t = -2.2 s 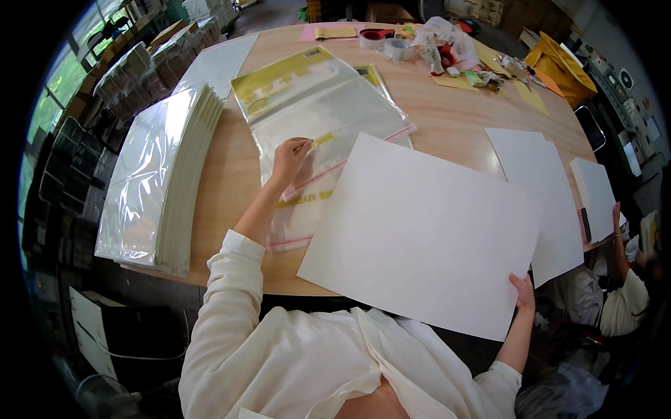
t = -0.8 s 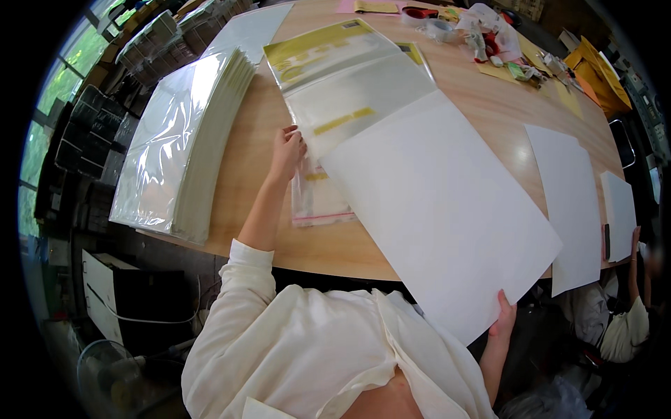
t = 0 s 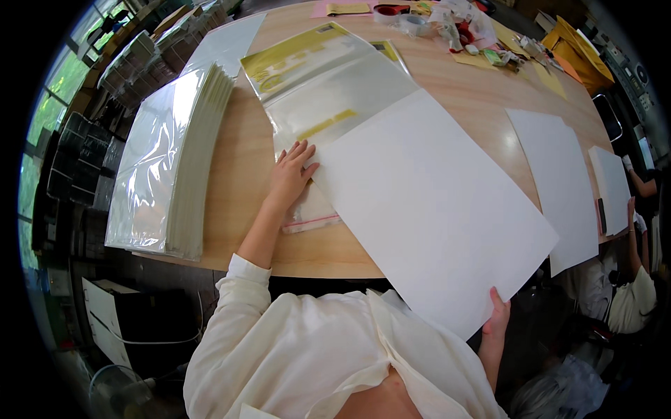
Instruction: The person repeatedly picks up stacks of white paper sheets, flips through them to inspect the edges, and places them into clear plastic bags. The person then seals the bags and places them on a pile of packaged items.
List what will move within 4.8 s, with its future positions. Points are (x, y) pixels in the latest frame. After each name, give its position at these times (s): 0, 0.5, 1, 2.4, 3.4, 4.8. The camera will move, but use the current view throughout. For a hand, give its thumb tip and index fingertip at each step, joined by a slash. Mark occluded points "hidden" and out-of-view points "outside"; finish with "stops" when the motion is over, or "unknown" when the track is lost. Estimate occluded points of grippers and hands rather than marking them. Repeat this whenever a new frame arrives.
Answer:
stack of large white paper sheets: (432, 209) (434, 212) (441, 210) (429, 202) (435, 196) (408, 175)
clear plastic bag with yellow print: (327, 96) (326, 97) (328, 96) (325, 92) (333, 100) (335, 115)
left hand: (316, 164)/(312, 147) (316, 164)/(311, 150) (349, 142)/(347, 132) (305, 162)/(306, 164) (367, 156)/(374, 127) (389, 167)/(397, 139)
right hand: (493, 289)/(495, 278) (492, 292)/(494, 281) (495, 291)/(498, 280) (484, 281)/(484, 269) (493, 267)/(492, 256) (483, 237)/(482, 226)

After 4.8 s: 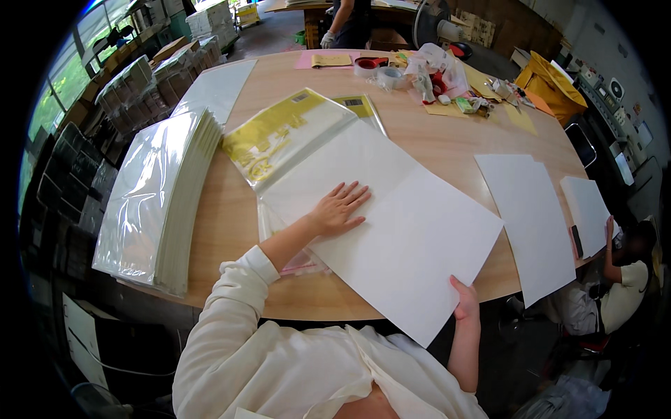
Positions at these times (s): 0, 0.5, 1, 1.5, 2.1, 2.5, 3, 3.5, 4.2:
stack of large white paper sheets: (380, 225) (369, 213) (353, 202) (333, 187) (309, 178) (296, 200) (288, 215) (288, 215) (293, 206)
clear plastic bag with yellow print: (312, 170) (319, 169) (314, 173) (307, 170) (305, 179) (289, 202) (281, 217) (272, 227) (292, 206)
left hand: (362, 218)/(369, 192) (368, 223)/(373, 196) (364, 222)/(368, 195) (355, 206)/(355, 180) (343, 225)/(351, 205) (245, 235)/(248, 230) (255, 315)/(256, 313) (264, 313)/(265, 309) (239, 298)/(242, 301)
right hand: (453, 278)/(452, 268) (444, 272)/(445, 261) (435, 265)/(437, 251) (405, 239)/(406, 230) (362, 228)/(357, 222) (334, 265)/(323, 263) (278, 306)/(272, 297) (266, 309)/(264, 304) (293, 297)/(292, 292)

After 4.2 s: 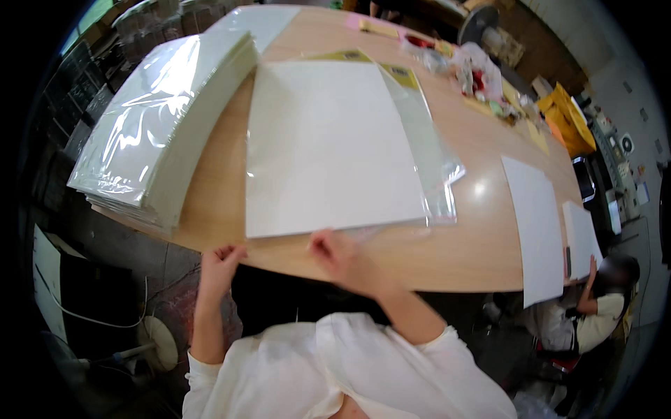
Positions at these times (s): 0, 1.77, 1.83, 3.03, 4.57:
stack of large white paper sheets: (327, 149) (323, 166) (322, 167) (311, 174) (314, 140)
clear plastic bag with yellow print: (327, 149) (328, 168) (327, 168) (312, 175) (315, 139)
left hand: (239, 245)/(242, 250) (207, 233)/(205, 231) (205, 232)/(203, 231) (205, 233)/(202, 237) (239, 187)/(218, 184)
right hand: (317, 251)/(318, 245) (417, 239)/(418, 227) (416, 239)/(417, 226) (409, 233)/(410, 236) (388, 172)/(385, 166)

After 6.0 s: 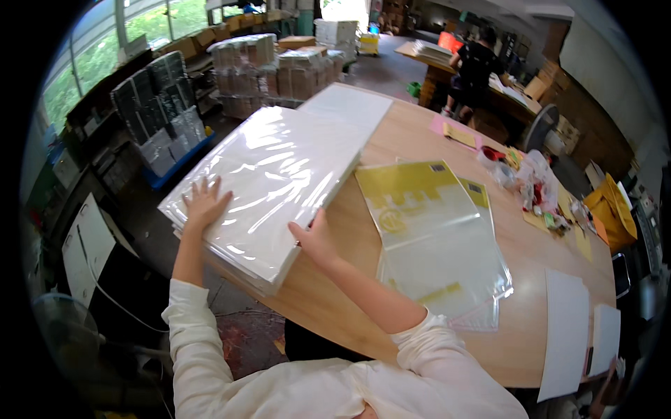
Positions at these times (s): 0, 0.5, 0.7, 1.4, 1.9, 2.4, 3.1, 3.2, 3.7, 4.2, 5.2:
stack of large white paper sheets: (266, 186) (274, 175) stops
clear plastic bag with yellow print: (266, 186) (274, 175) stops
stack of large white paper sheets: (566, 330) (566, 330) (566, 330) (567, 334) (554, 348) (538, 355) (562, 355) (566, 344) (546, 249) (498, 241) (491, 237)
left hand: (231, 195)/(217, 178) (212, 186)/(203, 169) (272, 237)/(275, 211) (469, 348)/(476, 344) (523, 370)/(519, 375) (508, 392)/(507, 384) (557, 278)/(556, 242) (560, 279)/(556, 256) (488, 209)/(484, 207) (409, 221)/(403, 198) (385, 227)/(381, 219)
right hand: (291, 225)/(305, 210) (390, 299)/(390, 281) (450, 316)/(455, 301) (538, 389)/(548, 375) (518, 388)/(525, 377) outside/(522, 414) outside outside (564, 356)/(570, 349) (561, 322)/(572, 308) (543, 322)/(551, 310)

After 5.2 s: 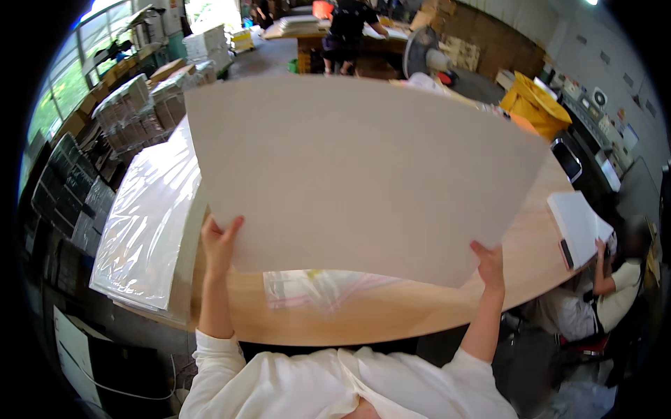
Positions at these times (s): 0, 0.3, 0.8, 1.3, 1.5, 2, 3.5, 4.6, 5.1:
stack of large white paper sheets: (362, 178) (344, 258) (354, 253) (355, 254) (355, 251) (343, 248) (334, 255) stops
left hand: (239, 219)/(234, 213) (244, 254)/(228, 247) (403, 254)/(401, 254) (389, 276)/(385, 247) (387, 279)/(382, 249) (376, 281)/(372, 253) (370, 283)/(371, 258) stops
right hand: (471, 243)/(476, 226) (428, 256)/(421, 254) (434, 263)/(413, 244) (381, 293)/(391, 253) (385, 291)/(391, 253) (379, 294)/(380, 255) unknown

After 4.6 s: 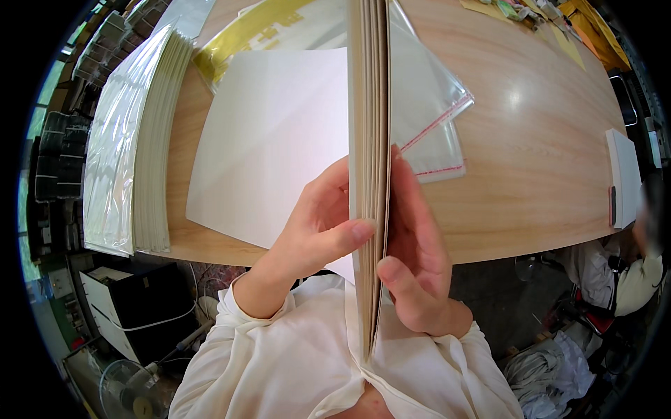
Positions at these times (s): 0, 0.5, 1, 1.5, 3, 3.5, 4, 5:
stack of large white paper sheets: (312, 153) (312, 151) (308, 152) (307, 152) (307, 150) (315, 149) (338, 154) (332, 158)
thin bunch of white paper sheets: hidden hidden hidden (401, 158) (404, 156) (412, 158) (456, 180) (551, 143)
left hand: (372, 224)/(386, 158) (375, 226)/(386, 163) (371, 227)/(383, 159) (370, 227)/(384, 164) (375, 225)/(386, 159) (384, 224)/(393, 167) (418, 171)/(432, 167) (221, 154)/(202, 144)
right hand: (381, 259)/(401, 164) (374, 256)/(408, 157) (373, 258)/(411, 160) (403, 256)/(386, 188) (394, 257)/(394, 197) (372, 259)/(409, 216) (454, 205)/(470, 186) (548, 225)/(558, 218)

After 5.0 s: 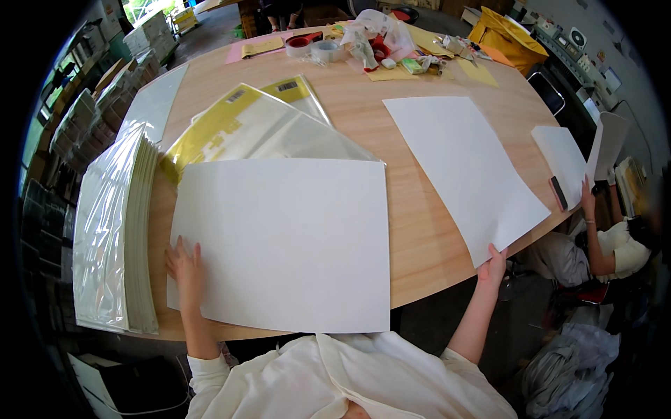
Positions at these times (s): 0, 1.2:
thin bunch of white paper sheets: (470, 173) (450, 158)
left hand: (193, 249)/(176, 240) (175, 239)/(168, 242)
right hand: (491, 243)/(500, 233) (404, 232)/(406, 219)

